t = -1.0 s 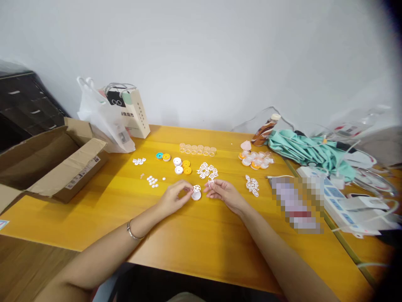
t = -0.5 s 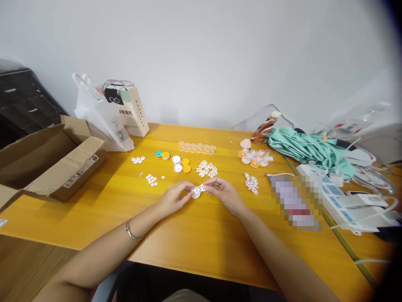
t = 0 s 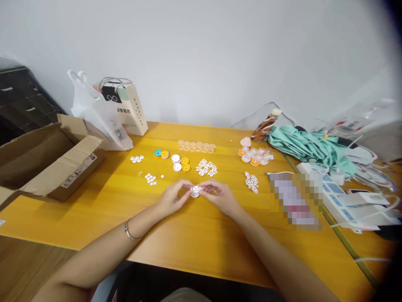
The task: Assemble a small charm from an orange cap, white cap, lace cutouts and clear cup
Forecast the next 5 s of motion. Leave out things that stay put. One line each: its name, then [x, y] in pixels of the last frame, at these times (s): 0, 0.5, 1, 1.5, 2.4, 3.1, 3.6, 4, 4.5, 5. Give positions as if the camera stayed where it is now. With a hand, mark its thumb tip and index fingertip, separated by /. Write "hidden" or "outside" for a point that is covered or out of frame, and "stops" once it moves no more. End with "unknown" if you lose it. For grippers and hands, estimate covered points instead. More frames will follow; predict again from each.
white lace cutout: hidden hidden hidden hidden hidden [209, 176] [209, 177] [207, 183] [203, 184] [200, 187]
right hand: [199, 192]/[197, 188] [197, 195]/[199, 190] [199, 194]/[203, 191] [200, 194]/[195, 194] [207, 175]/[201, 172] [208, 176]/[206, 175] [211, 179]/[207, 174] [204, 185]/[204, 181] [202, 188]/[201, 182] [198, 193]/[196, 187]

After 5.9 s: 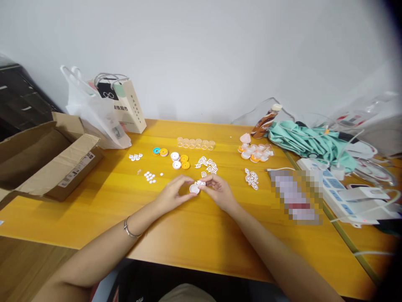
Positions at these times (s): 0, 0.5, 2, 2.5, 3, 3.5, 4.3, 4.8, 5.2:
orange and white round cap base: [194, 190] [195, 189] [196, 188] [200, 185] [197, 189] [196, 189] [205, 186] stops
small clear plastic cup: [180, 140] [180, 140] [180, 140] [180, 140] [181, 140] [178, 139] [204, 182] stops
left hand: [195, 194]/[195, 184] [196, 195]/[195, 186] [200, 191]/[196, 184] [193, 188]/[193, 179] [181, 142]/[182, 135] [178, 139]/[176, 136] [195, 182]/[194, 170] [197, 189]/[201, 176] [197, 186]/[201, 174]
right hand: [199, 187]/[200, 183] [199, 187]/[195, 182] [198, 185]/[197, 179] [196, 188]/[197, 178] [194, 194]/[196, 184] [195, 194]/[196, 184] [202, 189]/[205, 179] [199, 194]/[204, 182] [203, 192]/[203, 182]

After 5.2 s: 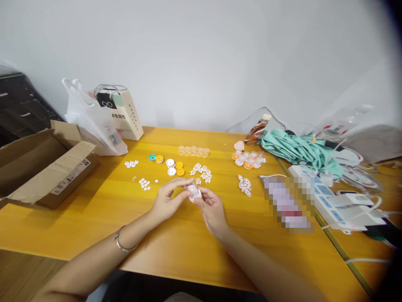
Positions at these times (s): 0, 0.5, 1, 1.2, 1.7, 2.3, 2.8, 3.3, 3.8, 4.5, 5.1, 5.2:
left hand: [189, 192]/[193, 181] [188, 191]/[194, 183] [192, 198]/[189, 190] [190, 193]/[186, 186] [191, 200]/[190, 188] [191, 199]/[190, 189] [189, 193]/[185, 189] [189, 195]/[187, 188] [190, 193]/[188, 177] [188, 190]/[191, 178] [187, 187]/[194, 182] [187, 191]/[189, 179]
right hand: [194, 199]/[196, 189] [196, 198]/[196, 194] [190, 205]/[201, 198] [190, 203]/[200, 198] [190, 204]/[200, 197] [190, 205]/[201, 199] [190, 202]/[199, 198] [194, 200]/[199, 198] [197, 194]/[197, 194] [197, 192]/[196, 193] [197, 190]/[191, 192] [195, 194]/[195, 193]

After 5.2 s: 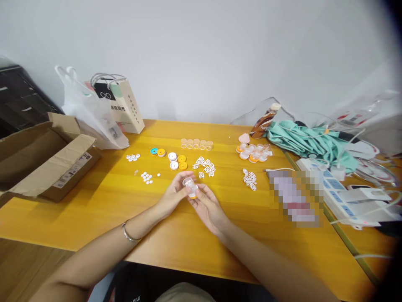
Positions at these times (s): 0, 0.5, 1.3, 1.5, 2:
left hand: [190, 185]/[192, 173] [193, 188]/[196, 181] [192, 192]/[200, 189] stops

